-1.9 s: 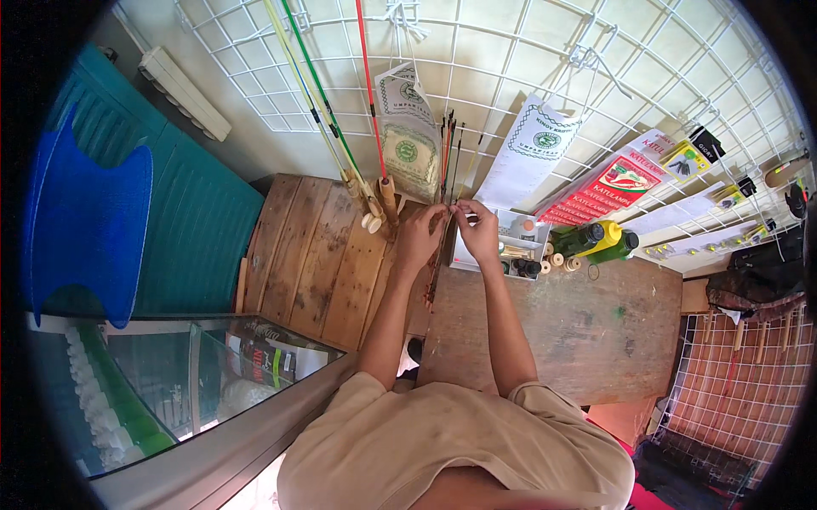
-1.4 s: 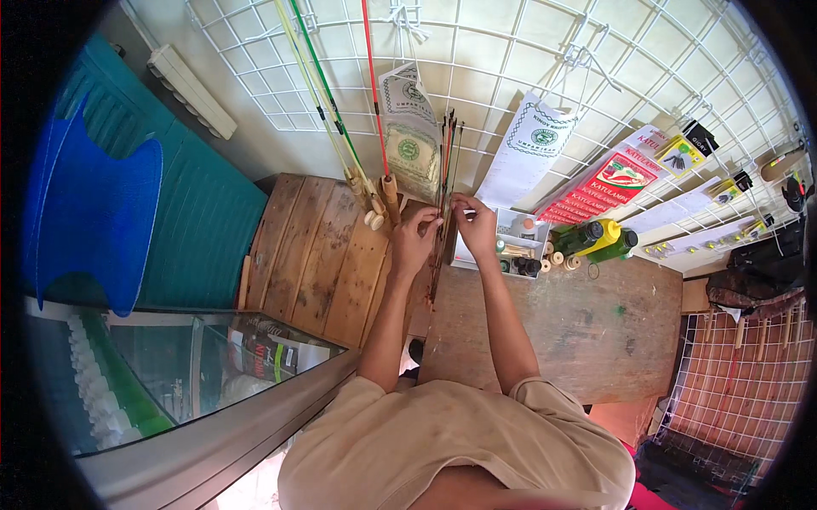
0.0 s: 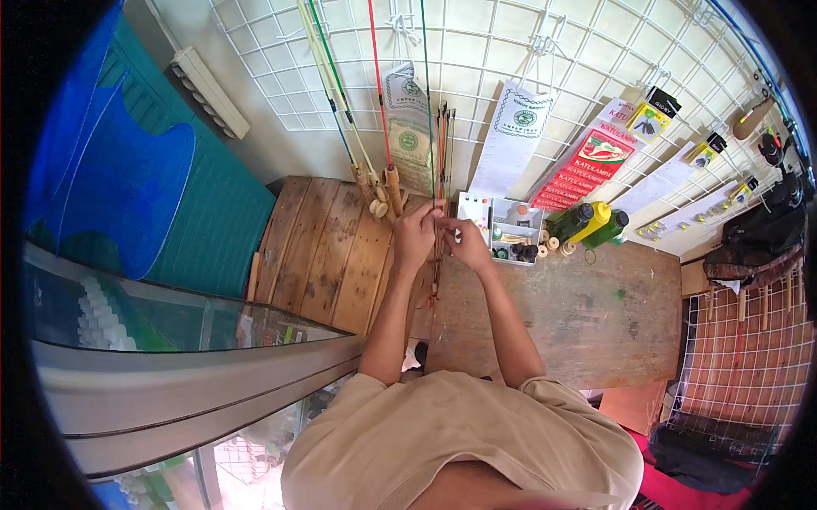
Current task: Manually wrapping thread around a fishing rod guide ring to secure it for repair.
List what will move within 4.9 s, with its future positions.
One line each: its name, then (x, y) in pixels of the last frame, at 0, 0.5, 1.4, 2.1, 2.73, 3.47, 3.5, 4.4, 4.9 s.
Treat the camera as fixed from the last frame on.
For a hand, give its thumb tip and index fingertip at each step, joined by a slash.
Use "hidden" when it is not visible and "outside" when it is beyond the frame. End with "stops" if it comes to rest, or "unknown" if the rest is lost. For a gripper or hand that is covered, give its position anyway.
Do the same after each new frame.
green fishing rod with wooden handle: (430, 127) (467, 128) (529, 140) (599, 182) (727, 232) (733, 207) (734, 209) (719, 203) (715, 206)
left hand: (431, 214)/(440, 202) (443, 239)/(442, 231) (462, 216)/(461, 201) (516, 275)/(517, 267) (575, 298)/(576, 291) (601, 282)/(605, 273) (601, 282)/(605, 274) (613, 277)/(615, 268) (611, 275)/(612, 267)
right hand: (444, 232)/(437, 225) (449, 212)/(447, 201) (464, 230)/(466, 218) (533, 257)/(533, 246) (597, 289)/(597, 280) (619, 275)/(621, 266) (620, 275)/(621, 266) (629, 267)/(629, 259) (626, 266)/(626, 259)

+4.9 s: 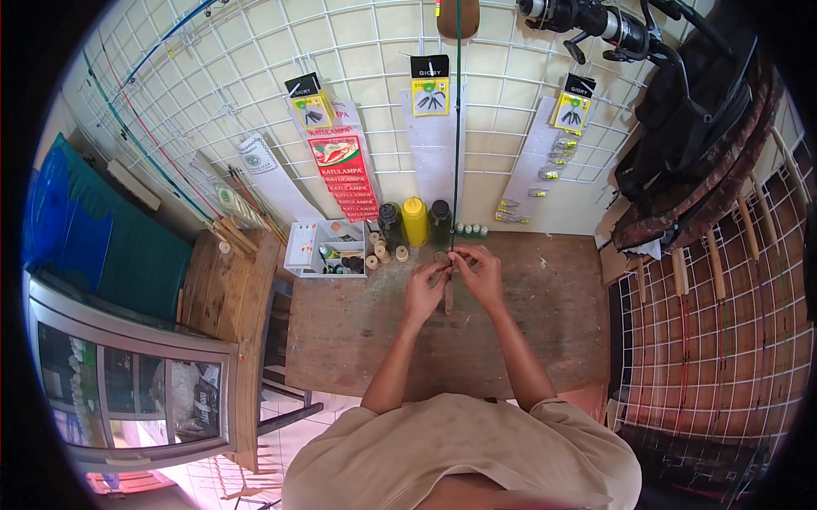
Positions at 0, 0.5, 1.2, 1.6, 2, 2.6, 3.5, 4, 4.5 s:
green fishing rod with wooden handle: (457, 143) (454, 158) (451, 179) stops
left hand: (448, 273)/(448, 264) (443, 279)/(441, 264) (437, 293)/(435, 274) (435, 308)/(432, 288) (418, 313)/(415, 296) (371, 288)/(372, 272) (389, 265)/(391, 244) (383, 259)/(390, 244) (383, 273)/(382, 257)
right hand: (454, 259)/(455, 251) (454, 272)/(458, 253) (459, 290)/(464, 269) (462, 300)/(469, 281) (443, 306)/(444, 296) (402, 283)/(404, 273) (407, 269)/(422, 246) (404, 268)/(410, 245) (392, 272)/(393, 263)

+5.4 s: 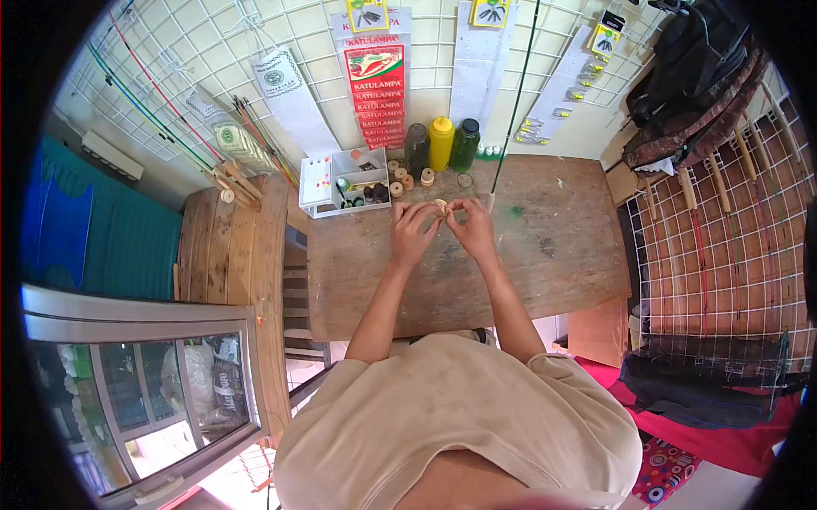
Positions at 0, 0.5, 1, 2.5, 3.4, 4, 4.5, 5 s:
small wooden thread spool: (439, 207) (503, 218) (544, 221) (562, 209) (572, 207) (561, 215) (552, 207) (548, 208)
left hand: (437, 221)/(435, 208) (465, 227)/(460, 212) (485, 230)/(483, 215) (493, 227)/(490, 212) (496, 228)/(494, 213) (490, 231)/(487, 219) (483, 222)/(483, 212) (484, 226)/(481, 212)
right hand: (448, 212)/(450, 208) (476, 223)/(479, 218) (492, 222)/(493, 220) (517, 202)/(514, 199) (508, 228)/(502, 212) (500, 227)/(497, 219) (502, 214)/(500, 212) (525, 192)/(520, 191)

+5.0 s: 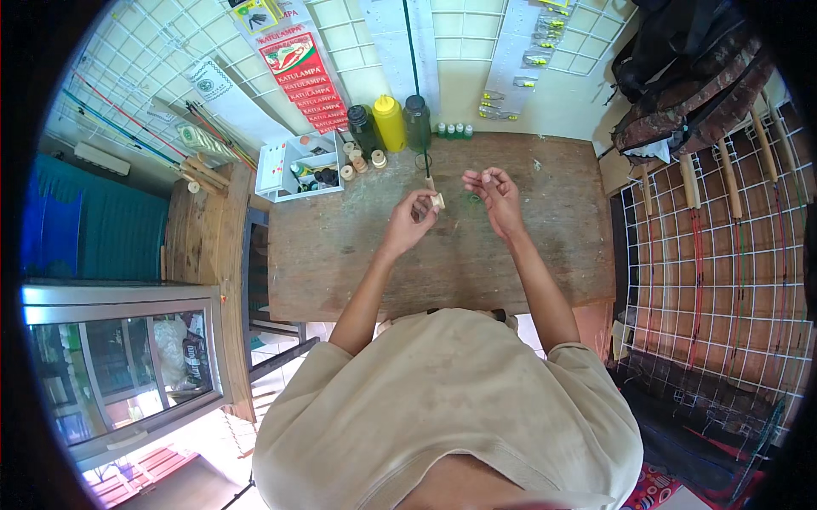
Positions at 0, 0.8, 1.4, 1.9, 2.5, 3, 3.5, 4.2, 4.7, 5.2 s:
small wooden thread spool: (437, 201) (451, 213) (483, 205) (498, 200) (498, 200) hidden hidden (501, 222) (491, 214) (497, 197)
left hand: (436, 212)/(435, 196) (450, 223)/(447, 208) (475, 216)/(474, 204) (470, 218)/(474, 206) (476, 217)/(479, 202) (486, 179)/(482, 171) (483, 196)/(480, 195) (469, 212)/(465, 211) (468, 213)/(465, 212) (456, 208)/(452, 207)
right hand: (483, 175)/(479, 174) (507, 164)/(508, 156) (504, 166)/(501, 162) (500, 175)/(498, 170) (514, 167)/(513, 162) (489, 178)/(487, 171) (520, 230)/(523, 204) (501, 231)/(494, 213) (484, 222)/(486, 206) (491, 205)/(495, 191)

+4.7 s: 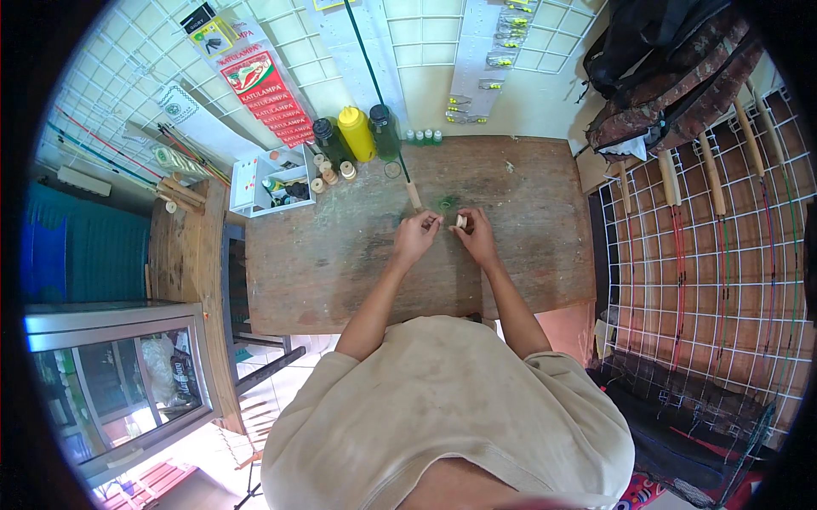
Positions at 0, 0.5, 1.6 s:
small wooden thread spool: (461, 222) (466, 204) hidden
left hand: (440, 220)/(437, 218) (427, 216)/(424, 215) (412, 192)/(410, 192)
right hand: (458, 227)/(459, 211) (464, 209)/(468, 195) (436, 200)/(432, 192)

